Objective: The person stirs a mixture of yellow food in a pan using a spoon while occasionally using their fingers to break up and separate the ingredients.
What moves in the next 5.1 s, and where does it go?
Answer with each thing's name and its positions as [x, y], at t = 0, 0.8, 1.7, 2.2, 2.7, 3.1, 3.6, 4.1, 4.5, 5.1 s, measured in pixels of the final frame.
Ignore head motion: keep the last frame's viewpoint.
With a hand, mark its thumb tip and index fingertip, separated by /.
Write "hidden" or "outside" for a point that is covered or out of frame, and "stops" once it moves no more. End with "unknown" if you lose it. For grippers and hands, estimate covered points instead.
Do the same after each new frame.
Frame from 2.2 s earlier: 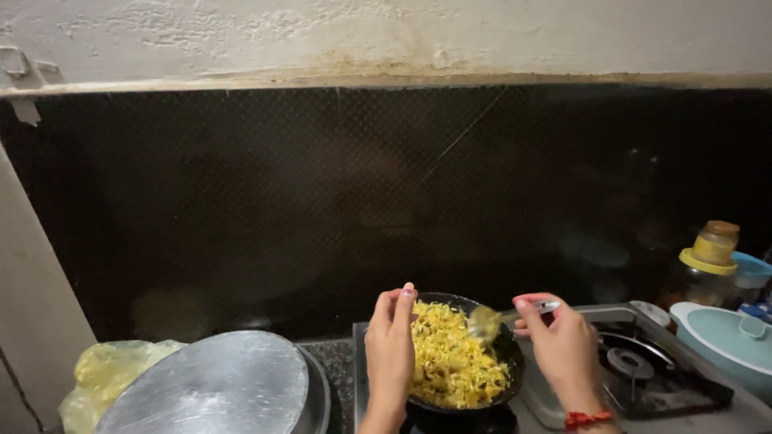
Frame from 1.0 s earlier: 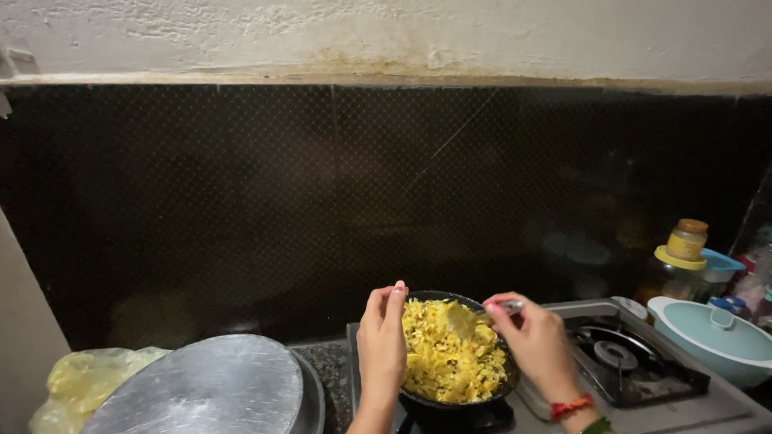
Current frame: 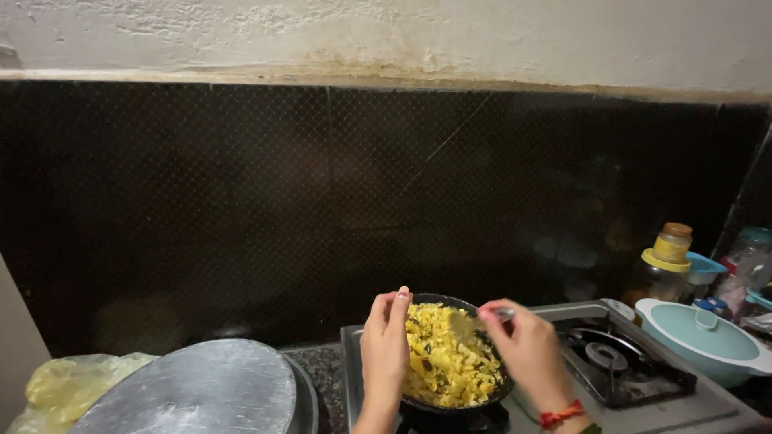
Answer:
metal spoon: [478, 321] [507, 339] [475, 322] [501, 340] [473, 328] [470, 332] [490, 310] [470, 325] [475, 290] [478, 324]
right hand: [487, 317]/[486, 315] [514, 313]/[518, 323] [477, 308]/[478, 315] [493, 307]/[506, 327] [477, 305]/[479, 318] [470, 318]/[469, 323] [497, 303]/[495, 303] [477, 314]/[465, 318] [488, 287]/[482, 283] [489, 313]/[477, 314]

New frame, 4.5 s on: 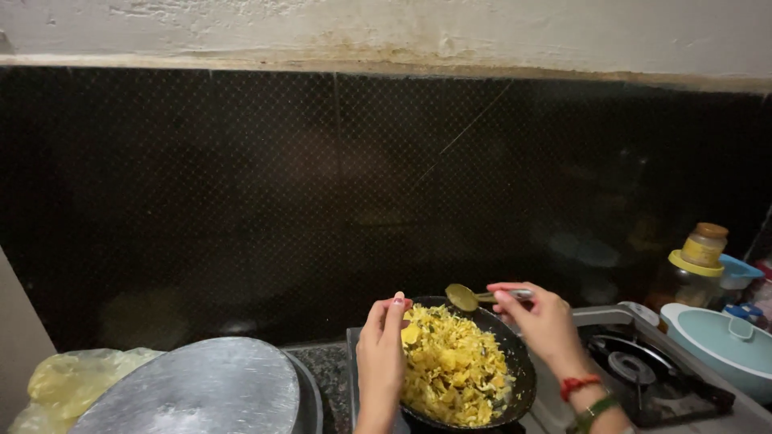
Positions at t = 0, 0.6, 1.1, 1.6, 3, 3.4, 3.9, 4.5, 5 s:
metal spoon: [485, 298] [488, 336] [506, 308] [475, 327] [503, 336] [491, 345] [479, 372] [437, 352] [453, 390]
black frying pan with yellow food: [458, 363] [464, 361] [464, 362] [459, 362] [447, 364] stops
left hand: [396, 296]/[407, 306] [398, 297]/[406, 306] [401, 296]/[411, 306] [405, 296]/[413, 302] [400, 298]/[411, 307] [400, 299]/[409, 306] [394, 300]/[406, 309] [383, 301]/[397, 306] [378, 303]/[391, 308]
right hand: [499, 295]/[493, 290] [500, 326]/[487, 326] [518, 306]/[513, 304] [494, 320]/[486, 315] [516, 333]/[515, 329] [521, 349]/[497, 339] [499, 371]/[487, 369] [476, 352]/[464, 351] [492, 380]/[470, 378]

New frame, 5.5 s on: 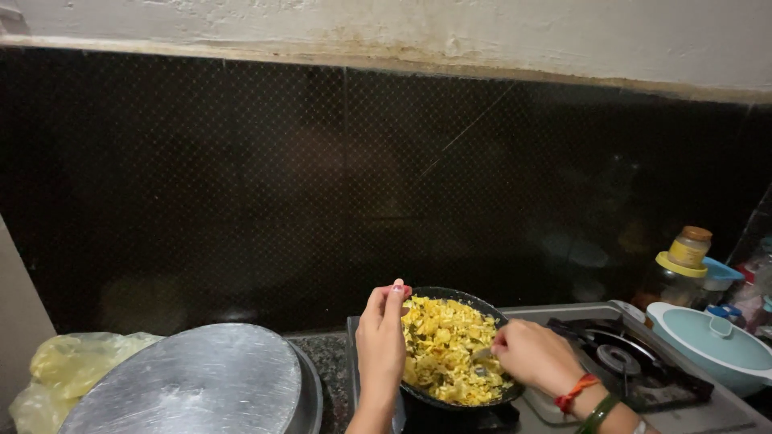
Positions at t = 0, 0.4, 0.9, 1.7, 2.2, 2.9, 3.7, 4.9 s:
metal spoon: [484, 353] [461, 344] [478, 309] [447, 307] [458, 322] [468, 313] [486, 344] [484, 368]
black frying pan with yellow food: [454, 348] [452, 348] [455, 347] [452, 346] [451, 345] [453, 345] [457, 346] [478, 349]
left hand: [395, 284]/[405, 292] [398, 283]/[408, 291] [391, 282]/[402, 289] [372, 284]/[386, 293] [386, 282]/[398, 291] [388, 284]/[399, 295] [396, 286]/[406, 293] [425, 283]/[429, 295]
right hand: [496, 350]/[499, 351] [482, 349]/[480, 338] [506, 310]/[503, 309] [481, 292]/[461, 297] [494, 308]/[475, 310] [486, 310]/[469, 312] [482, 339]/[491, 340] [510, 371]/[490, 370]

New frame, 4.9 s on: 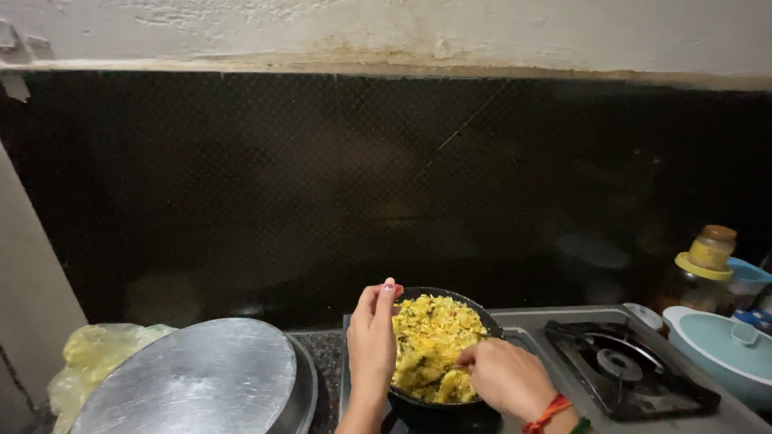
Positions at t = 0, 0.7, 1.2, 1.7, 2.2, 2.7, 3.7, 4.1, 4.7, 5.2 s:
metal spoon: [452, 366] [489, 310] [500, 296] [471, 327] [479, 295] [472, 314] [493, 322] [472, 326] [478, 323] [513, 324]
black frying pan with yellow food: [439, 347] [463, 348] [469, 348] stops
left hand: [386, 282]/[397, 294] [404, 289]/[411, 298] [406, 296]/[412, 302] [417, 294]/[420, 300] stops
right hand: [476, 369]/[460, 368] [508, 317]/[500, 305] [518, 295]/[511, 288] [493, 324]/[487, 317] [505, 292]/[496, 287] [491, 312]/[486, 302] [502, 323]/[497, 318] [480, 322]/[483, 323] [501, 309]/[496, 310] [539, 324]/[517, 315]

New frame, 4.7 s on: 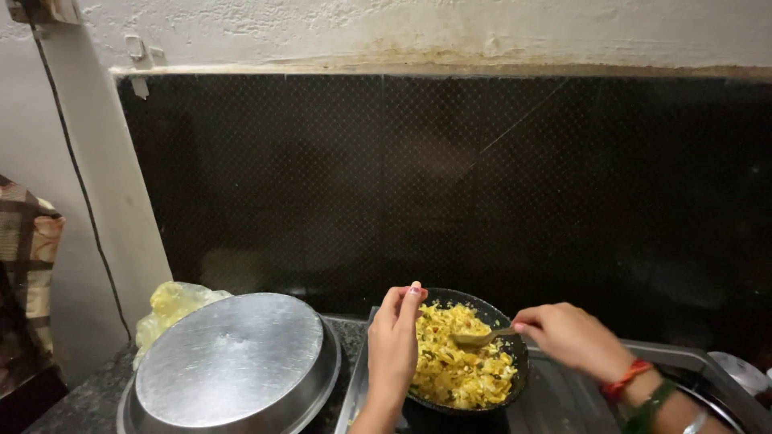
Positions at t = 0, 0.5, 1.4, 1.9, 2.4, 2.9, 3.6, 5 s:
metal spoon: [491, 336] [524, 343] [486, 336] [486, 282] [488, 321] [470, 334] [504, 300] [466, 379]
right hand: [517, 326]/[514, 326] [552, 348]/[532, 334] [538, 343]/[512, 335] [515, 290]/[501, 273] [495, 318]/[486, 321] [489, 322]/[488, 332] [530, 301]/[519, 291] [516, 372]/[486, 369]

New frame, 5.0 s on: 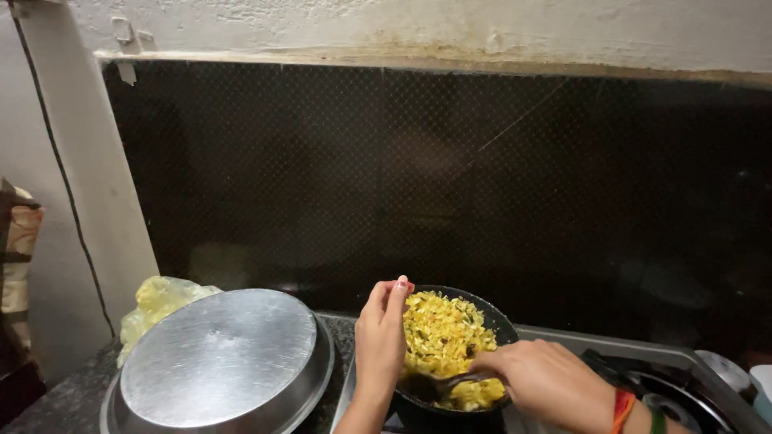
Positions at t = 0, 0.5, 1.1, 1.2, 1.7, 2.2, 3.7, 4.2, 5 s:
metal spoon: [456, 380] [485, 355] [459, 352] [473, 341] [444, 286] [440, 328] [449, 316] [471, 321] [460, 317]
black frying pan with yellow food: [450, 350] [452, 350] [451, 348] [454, 348] [452, 345] [451, 344] [424, 346] [406, 342] [402, 343]
left hand: [399, 281]/[408, 289] [401, 281]/[410, 292] [397, 278]/[407, 286] [395, 278]/[405, 288] [378, 268]/[393, 280] [377, 270]/[391, 279] [370, 266]/[388, 279] stops
right hand: [506, 374]/[477, 370] [494, 353]/[511, 364] [495, 353]/[496, 352] [504, 340]/[506, 340] [475, 280]/[468, 288] [480, 300]/[448, 314] [494, 292]/[473, 301] [497, 322]/[485, 319] [489, 321]/[492, 336]

